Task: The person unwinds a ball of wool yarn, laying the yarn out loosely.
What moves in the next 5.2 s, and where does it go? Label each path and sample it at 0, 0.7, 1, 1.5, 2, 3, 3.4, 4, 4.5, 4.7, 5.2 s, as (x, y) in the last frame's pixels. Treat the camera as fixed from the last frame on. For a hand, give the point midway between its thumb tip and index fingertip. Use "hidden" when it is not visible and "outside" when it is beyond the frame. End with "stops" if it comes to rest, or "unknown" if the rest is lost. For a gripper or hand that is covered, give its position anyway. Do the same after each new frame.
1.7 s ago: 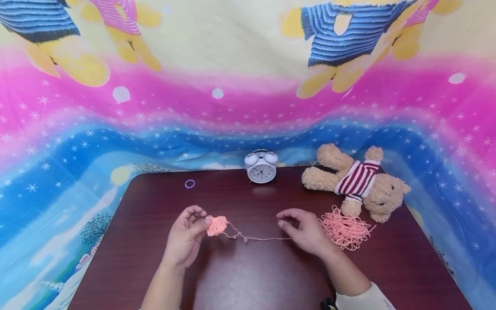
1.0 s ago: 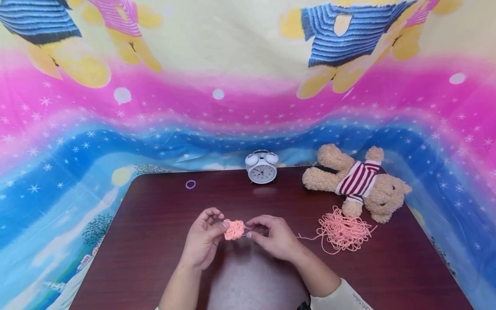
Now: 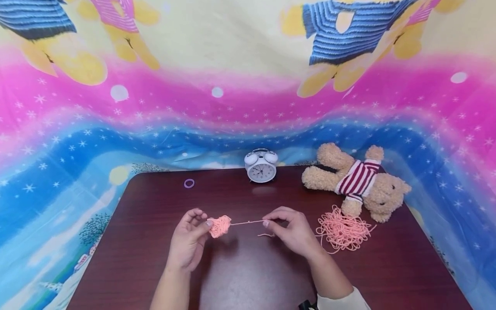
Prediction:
pink wool yarn: (220, 226) (202, 228) (191, 229) (176, 230) (158, 235) (126, 233) (130, 229) (141, 223) (157, 217) (162, 214) (179, 209)
left hand: (205, 218) (184, 221) (174, 222) (155, 224) (131, 229) (98, 229) (107, 223) (118, 216) (135, 209) (141, 206) (159, 200)
right hand: (259, 221) (289, 213) (305, 209) (330, 208) (357, 212) (373, 217) (360, 214) (324, 209) (299, 211) (288, 214) (254, 224)

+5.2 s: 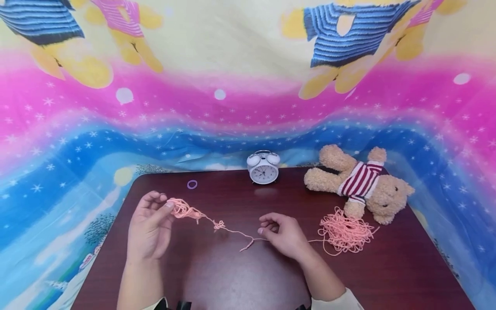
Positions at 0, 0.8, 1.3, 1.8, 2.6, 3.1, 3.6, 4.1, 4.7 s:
pink wool yarn: (182, 209) (203, 206) (195, 208) (183, 212) (160, 217) (147, 217) (132, 220) (115, 223) (91, 230)
left hand: (163, 200) (184, 195) (176, 197) (163, 202) (140, 209) (124, 211) (108, 214) (90, 219) (66, 228)
right hand: (256, 225) (237, 232) (243, 234) (257, 232) (288, 227) (314, 219) (346, 212) (375, 210) (389, 214)

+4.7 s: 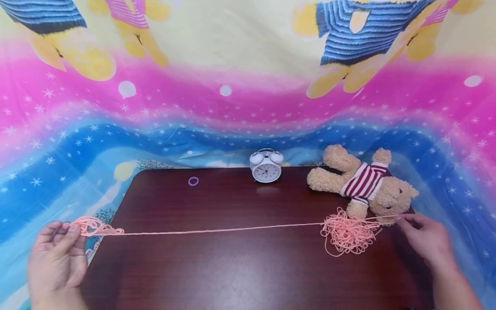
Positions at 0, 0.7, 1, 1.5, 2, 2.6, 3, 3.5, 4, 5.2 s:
pink wool yarn: (91, 227) (118, 222) (125, 220) (146, 217) (177, 214) (207, 216) (220, 218) (229, 221) (231, 222) (203, 217)
left hand: (66, 224) (95, 219) (102, 216) (124, 211) (158, 206) (191, 207) (205, 208) (216, 211) (218, 212) (186, 209)
right hand: (393, 216) (377, 218) (369, 215) (345, 211) (316, 212) (281, 221) (256, 235) (239, 240) (236, 243) (268, 248)

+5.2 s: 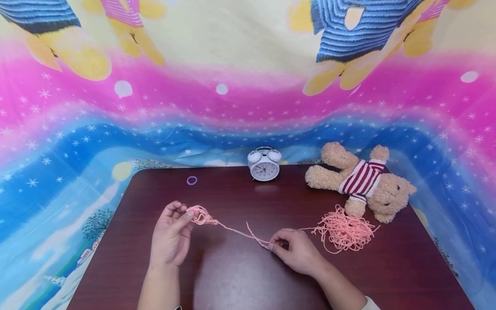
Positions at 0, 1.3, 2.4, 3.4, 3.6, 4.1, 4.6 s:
pink wool yarn: (201, 216) (153, 219) (118, 223) (130, 225) (134, 224) (146, 220) (165, 219)
left hand: (183, 208) (135, 215) (98, 221) (110, 222) (113, 221) (128, 216) (149, 214)
right hand: (266, 246) (337, 226) (392, 216) (373, 222) (371, 220) (356, 215) (328, 214)

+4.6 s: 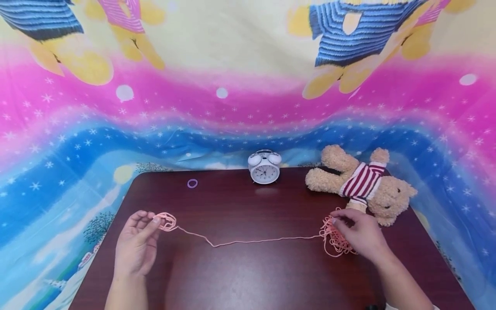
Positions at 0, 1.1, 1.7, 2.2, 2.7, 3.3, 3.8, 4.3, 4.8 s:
pink wool yarn: (166, 222) (213, 224) (229, 228) (230, 227) (224, 224) (206, 220) (194, 218) (182, 217) (242, 232)
left hand: (150, 216) (199, 215) (215, 218) (215, 218) (206, 216) (188, 215) (178, 216) (163, 218) (145, 220)
right hand: (328, 216) (260, 227) (233, 235) (230, 238) (240, 237) (263, 232) (278, 231) (300, 225) (324, 224)

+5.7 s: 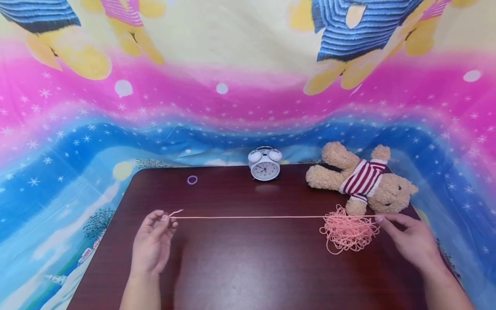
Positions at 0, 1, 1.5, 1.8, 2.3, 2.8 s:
pink wool yarn: (298, 220) (347, 228) (349, 230) (350, 230) (342, 230) (338, 229)
left hand: (163, 215) (237, 205) (271, 205) (288, 210) (307, 219) (309, 224)
right hand: (374, 217) (428, 218) (410, 215) (379, 216) (349, 221) (341, 225)

